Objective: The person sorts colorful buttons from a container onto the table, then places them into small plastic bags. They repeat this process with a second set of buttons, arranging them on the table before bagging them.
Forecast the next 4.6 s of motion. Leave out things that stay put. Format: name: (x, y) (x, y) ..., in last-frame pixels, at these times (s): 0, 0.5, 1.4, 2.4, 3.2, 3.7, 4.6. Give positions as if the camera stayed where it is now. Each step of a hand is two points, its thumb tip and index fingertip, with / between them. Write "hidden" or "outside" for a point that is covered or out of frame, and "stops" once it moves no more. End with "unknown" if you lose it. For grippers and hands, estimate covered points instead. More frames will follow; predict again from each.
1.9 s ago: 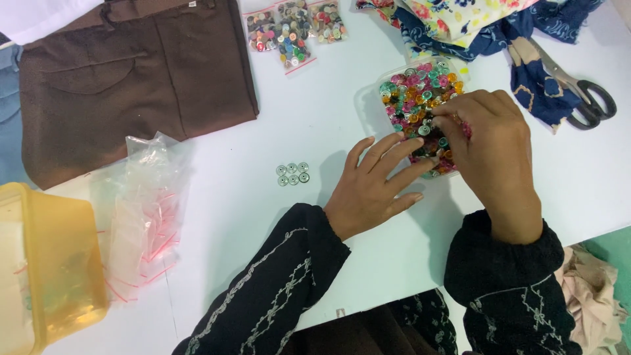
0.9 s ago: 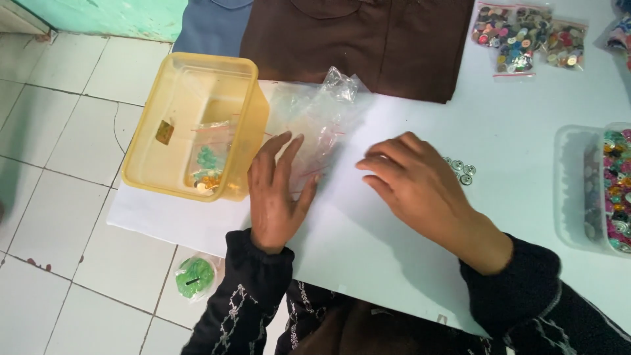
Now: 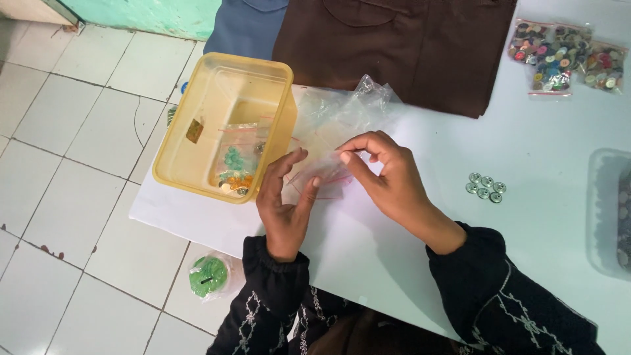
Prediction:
small clear zip bag with red seal: (325, 176) (457, 164) (458, 173) (449, 164) (446, 167) (450, 154) (464, 177)
left hand: (319, 179)/(298, 151) (450, 143)/(452, 137) (456, 173)/(451, 168) (455, 173)/(462, 144) (455, 173)/(466, 148) (460, 164)/(458, 131) (481, 200)/(487, 160)
right hand: (345, 156)/(342, 156) (468, 173)/(462, 167) (469, 182)/(470, 173) (462, 186)/(464, 156) (452, 195)/(448, 166) (486, 196)/(466, 179) (523, 175)/(514, 169)

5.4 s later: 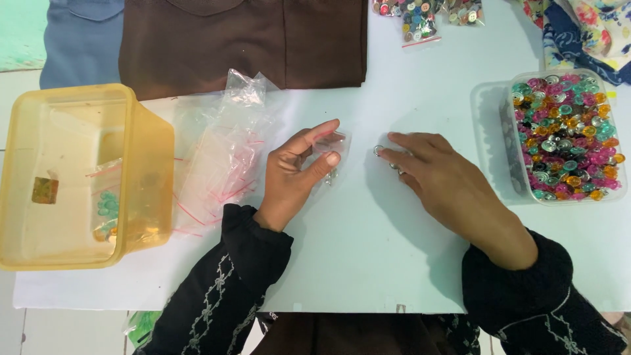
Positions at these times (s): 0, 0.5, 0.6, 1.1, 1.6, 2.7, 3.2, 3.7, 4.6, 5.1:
small clear zip bag with red seal: (329, 161) (339, 164) (345, 165) (349, 169) (338, 162) (341, 171) (341, 166) (346, 168) (370, 153) (364, 144)
round silver button: hidden hidden hidden hidden hidden (402, 177) (391, 167) (381, 157) hidden hidden
left hand: (338, 155)/(335, 124) (350, 165)/(344, 130) (356, 170)/(351, 134) (367, 187)/(364, 147) (352, 170)/(350, 137) (363, 182)/(361, 149) (357, 176)/(355, 142) (362, 183)/(360, 146) (370, 192)/(359, 140) (363, 180)/(356, 146)
right hand: (404, 174)/(382, 151) (397, 171)/(389, 168) (394, 169)/(387, 167) (382, 162)/(373, 159) (408, 182)/(369, 161) (363, 161)/(346, 159) (407, 180)/(395, 170) (390, 156)/(380, 151) (372, 165)/(380, 162) (362, 178)/(368, 158)

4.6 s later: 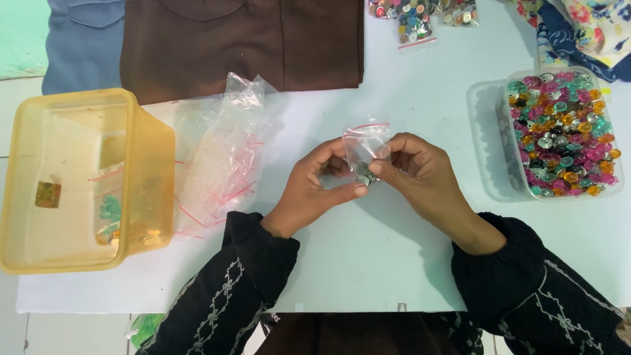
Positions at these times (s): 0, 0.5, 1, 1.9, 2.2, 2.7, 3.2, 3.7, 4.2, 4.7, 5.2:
small clear zip bag with red seal: (367, 153) (360, 145) (365, 152) (362, 173) (363, 174) (362, 174) (361, 158) (346, 163) (341, 168) (339, 167) (363, 181)
left hand: (367, 191)/(356, 140) (360, 180)/(353, 147) (356, 169)/(353, 141) (360, 174)/(358, 163) (360, 173)/(359, 166) (358, 171)/(358, 166) (317, 143)/(365, 151) (343, 149)/(346, 141) (335, 147)/(336, 136) (326, 147)/(327, 133) (346, 165)/(375, 160)
right hand: (368, 165)/(377, 162) (359, 178)/(365, 158) (362, 183)/(364, 179) (368, 172)/(367, 168) (367, 172)/(368, 168) (368, 171)/(367, 168) (370, 175)/(367, 172) (364, 182)/(356, 184) (361, 183)/(354, 188) (358, 186)/(353, 187) (381, 164)/(381, 161)

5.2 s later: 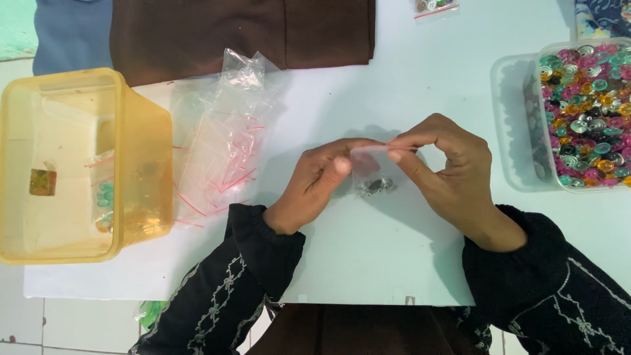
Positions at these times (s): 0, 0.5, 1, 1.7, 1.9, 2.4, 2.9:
small clear zip bag with red seal: (373, 170) (367, 133) (374, 128) (373, 158) (371, 159) (371, 157) (368, 154)
left hand: (354, 153)/(386, 147) (360, 150)/(364, 132) (365, 159)/(363, 129) (364, 153)/(365, 149) (360, 149)/(362, 143) (352, 142)/(362, 141) (362, 152)/(361, 143)
right hand: (393, 152)/(392, 147) (370, 172)/(375, 150) (373, 161)/(381, 166) (385, 147)/(383, 150) (381, 151)/(378, 155) (392, 143)/(380, 155) (391, 139)/(384, 137)

